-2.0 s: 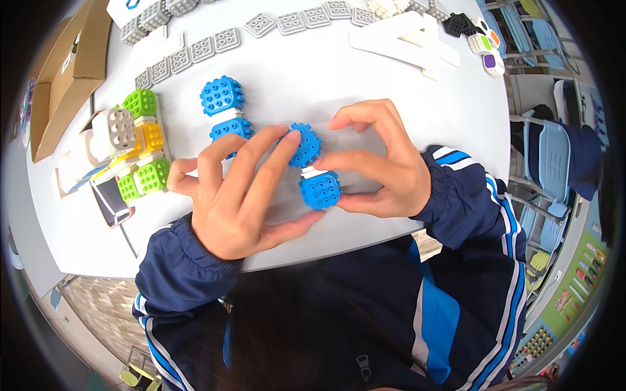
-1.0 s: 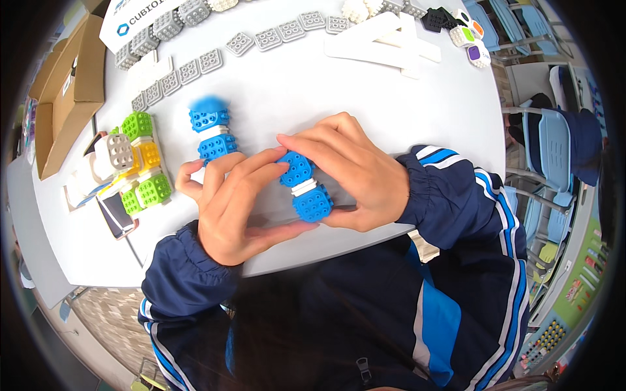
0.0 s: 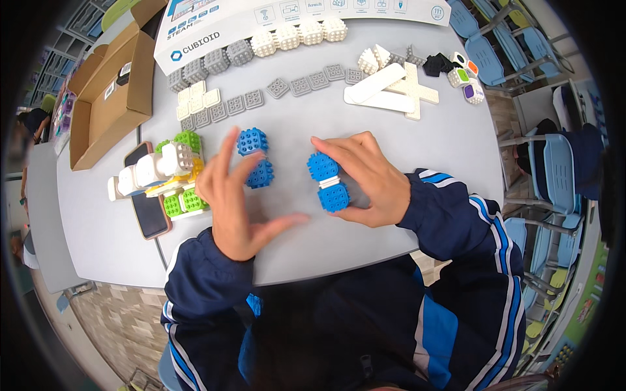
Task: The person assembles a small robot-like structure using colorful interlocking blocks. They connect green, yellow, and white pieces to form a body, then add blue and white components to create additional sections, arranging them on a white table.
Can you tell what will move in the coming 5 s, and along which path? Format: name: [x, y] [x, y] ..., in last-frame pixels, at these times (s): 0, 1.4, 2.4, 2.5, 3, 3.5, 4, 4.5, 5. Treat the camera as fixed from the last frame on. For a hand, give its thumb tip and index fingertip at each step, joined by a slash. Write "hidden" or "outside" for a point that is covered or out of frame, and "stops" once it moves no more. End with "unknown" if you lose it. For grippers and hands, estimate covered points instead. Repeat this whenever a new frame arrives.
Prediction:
blue two-cube block assembly: [329, 182] [339, 171] stops
blue two-cube block assembly: [255, 157] [282, 183] [293, 178] [292, 179] [292, 180] [279, 181] [281, 182] [290, 193] [285, 192]
white square connector plate: [211, 98] [211, 98] [231, 90] [244, 87] [247, 86] [241, 80] [326, 121] [301, 150] [282, 154]
white square connector plate: [197, 104] [197, 104] [214, 95] [226, 91] [234, 88] hidden hidden hidden hidden
left hand: [306, 218]/[263, 160] [308, 219]/[280, 144] [312, 210]/[298, 148] [312, 210]/[297, 149] [309, 209]/[297, 150] [302, 212]/[281, 147] [295, 220]/[277, 141] [304, 221]/[276, 150] [300, 217]/[263, 145]
right hand: [339, 208]/[317, 146] [337, 208]/[328, 134] [243, 83]/[212, 99] [256, 80]/[225, 94] [263, 81]/[233, 93] [261, 89]/[248, 82] [326, 132]/[320, 124] [316, 159]/[291, 138] [307, 227]/[274, 145]

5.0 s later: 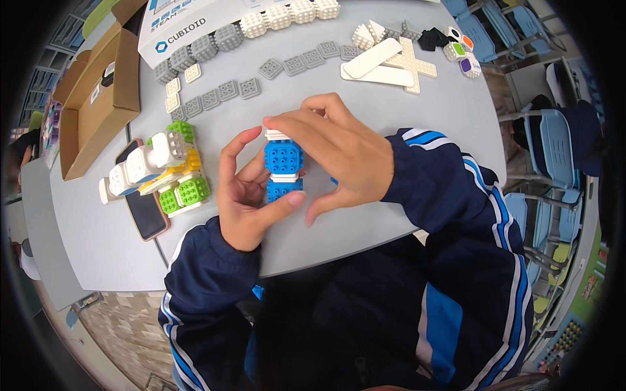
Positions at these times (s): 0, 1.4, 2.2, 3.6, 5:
blue two-cube block assembly: [340, 150] [340, 150] [338, 153] [346, 160] [349, 166]
blue two-cube block assembly: [285, 175] [277, 162] [273, 153] [273, 153] [283, 176]
white square connector plate: [279, 135] [285, 128] [272, 120] [272, 120] [284, 142]
white square connector plate: hidden [328, 109] [328, 118] [331, 131] [338, 132]
left hand: [303, 200]/[258, 128] [290, 175]/[266, 127] [332, 199]/[332, 165] [339, 209]/[337, 170] [308, 183]/[289, 134]
right hand: [311, 211]/[270, 125] [341, 132]/[310, 89] [343, 117]/[331, 111] [344, 190]/[322, 121] [347, 198]/[333, 131]

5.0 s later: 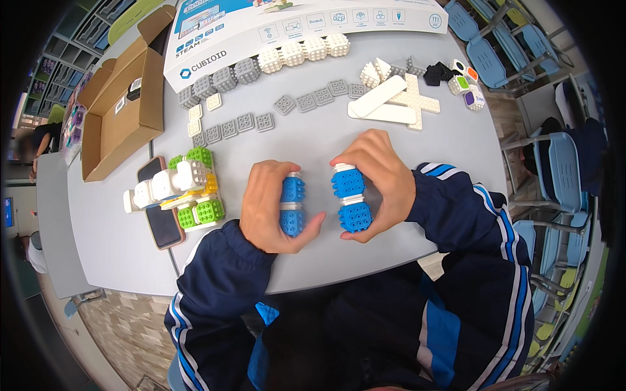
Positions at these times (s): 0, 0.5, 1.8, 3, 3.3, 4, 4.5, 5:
blue two-cube block assembly: [351, 199] [341, 172] [328, 161] stops
blue two-cube block assembly: [291, 205] [286, 179] [296, 187] [293, 192] [294, 191] [284, 198] [279, 193] [278, 196]
white square connector plate: [293, 175] [278, 150] [285, 158] [281, 163] [286, 162] [262, 170] [254, 168] [253, 171]
white square connector plate: [343, 167] [329, 143] hidden hidden [319, 151] stops
white square connector plate: [214, 102] [214, 102] [221, 99] [292, 166] [313, 195] [305, 191] [304, 196] [300, 196]
left hand: [314, 213]/[299, 167] [320, 198]/[276, 134] [316, 215]/[286, 143] [307, 227]/[263, 153] [303, 220]/[280, 149] [307, 230]/[264, 161] [305, 225]/[255, 160] [308, 240]/[253, 163]
right hand: [349, 228]/[338, 167] [343, 204]/[324, 136] [241, 105]/[233, 101] [311, 172]/[295, 161] [329, 203]/[320, 196] [326, 198]/[314, 189] [326, 203]/[310, 187] [324, 212]/[310, 193]

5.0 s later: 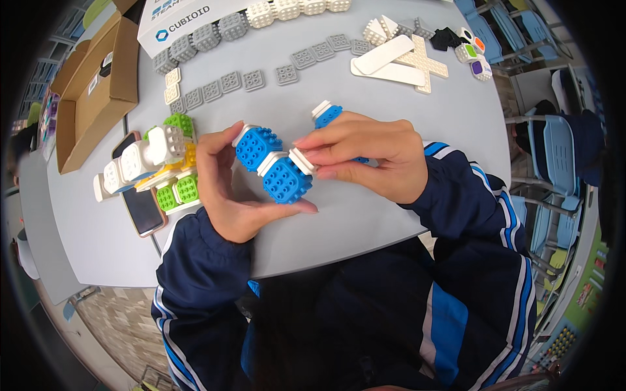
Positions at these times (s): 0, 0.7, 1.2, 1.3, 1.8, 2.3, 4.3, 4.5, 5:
blue two-cube block assembly: [331, 119] [331, 119] [331, 119] [331, 119] [331, 119] [331, 119] [313, 147] stops
blue two-cube block assembly: [271, 163] [284, 175] [308, 181] [309, 190] [299, 178] [298, 187] [293, 209] stops
white square connector plate: [241, 135] [257, 150] hidden hidden hidden hidden hidden hidden hidden
white square connector plate: [321, 109] [321, 109] [321, 109] [321, 109] [321, 109] [321, 109] [278, 159] stops
white square connector plate: [301, 161] [303, 165] [320, 160] [320, 169] [307, 163] [321, 183] [314, 207] stops
white square connector plate: [173, 77] [173, 77] [173, 77] [173, 77] [173, 77] [173, 77] [339, 163] stops
left hand: [307, 213]/[241, 126] [330, 222]/[252, 140] [324, 227]/[283, 141] [323, 224]/[296, 154] [303, 198]/[291, 148] [292, 213]/[316, 174] [296, 156]/[306, 131] [297, 161]/[308, 136] [297, 161]/[305, 134]
right hand: [327, 181]/[311, 158] [313, 206]/[308, 168] [323, 197]/[318, 154] [324, 202]/[319, 164] [313, 199]/[305, 160] [218, 60]/[175, 75] [347, 167]/[335, 158] [345, 173]/[336, 161] [337, 169]/[322, 141]

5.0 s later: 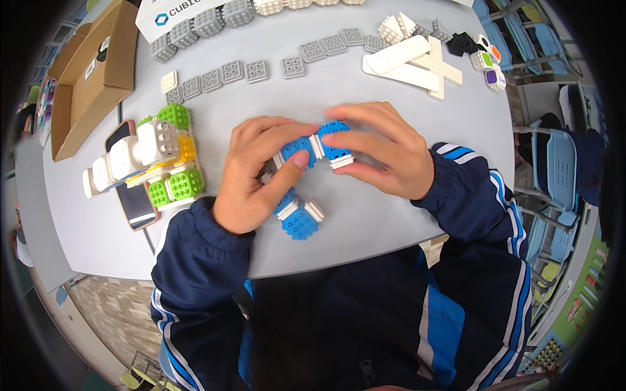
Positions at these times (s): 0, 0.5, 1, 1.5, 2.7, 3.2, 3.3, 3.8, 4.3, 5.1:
blue two-cube block assembly: [316, 147] [318, 148] [320, 155] [321, 156] [331, 141] [332, 137] [335, 142] [343, 132] [345, 114] [348, 146]
blue two-cube block assembly: [291, 211] [291, 211] [291, 211] [291, 211] [291, 211] [282, 188] [279, 188] [288, 173] [284, 144] [267, 144]
white square connector plate: hidden hidden hidden hidden [289, 190] [283, 171] [282, 168] [277, 152] [281, 124] hidden
white square connector plate: [279, 160] [279, 160] [282, 163] [282, 165] [290, 138] [289, 129] [290, 133] [300, 123] [304, 110] [322, 117]
white square connector plate: [341, 162] [342, 163] [342, 173] [343, 174] [348, 159] [342, 161] [345, 167] [355, 156] [359, 138] [338, 172]
left hand: [300, 161]/[310, 132] [301, 160]/[312, 133] [304, 166]/[315, 139] [304, 168]/[317, 141] [305, 211]/[307, 173] [320, 216]/[316, 212] [320, 216]/[315, 211] [321, 201]/[312, 199] [304, 186]/[315, 160] [270, 171]/[296, 128]
right hand: [341, 172]/[328, 142] [343, 170]/[332, 131] [345, 176]/[335, 139] [349, 178]/[336, 141] [345, 168]/[338, 119] [335, 164]/[349, 127] [341, 167]/[355, 136] [349, 155]/[361, 125] [348, 142]/[355, 89] [341, 191]/[334, 108]

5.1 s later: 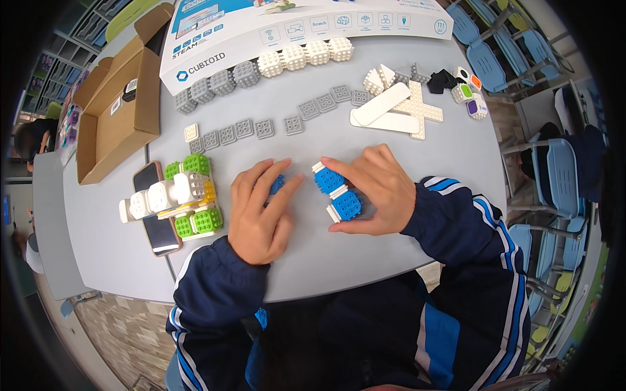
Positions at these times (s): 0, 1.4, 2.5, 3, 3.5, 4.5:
blue two-cube block assembly: [337, 192] [285, 181] [282, 179] [276, 180] [270, 181] [267, 184]
blue two-cube block assembly: [275, 191] [228, 187] [227, 194] stops
white square connector plate: [319, 167] [278, 153] [275, 150] [267, 153] [262, 153] [261, 156]
left hand: [278, 213]/[298, 177] [262, 205]/[267, 167] [287, 208]/[286, 178] [287, 205]/[285, 176] [283, 204]/[281, 178] [279, 203]/[280, 180]
right hand: [338, 228]/[328, 160] [293, 224]/[278, 179] [300, 207]/[289, 187] [299, 206]/[290, 197] [299, 207]/[285, 200] [300, 201]/[285, 194]

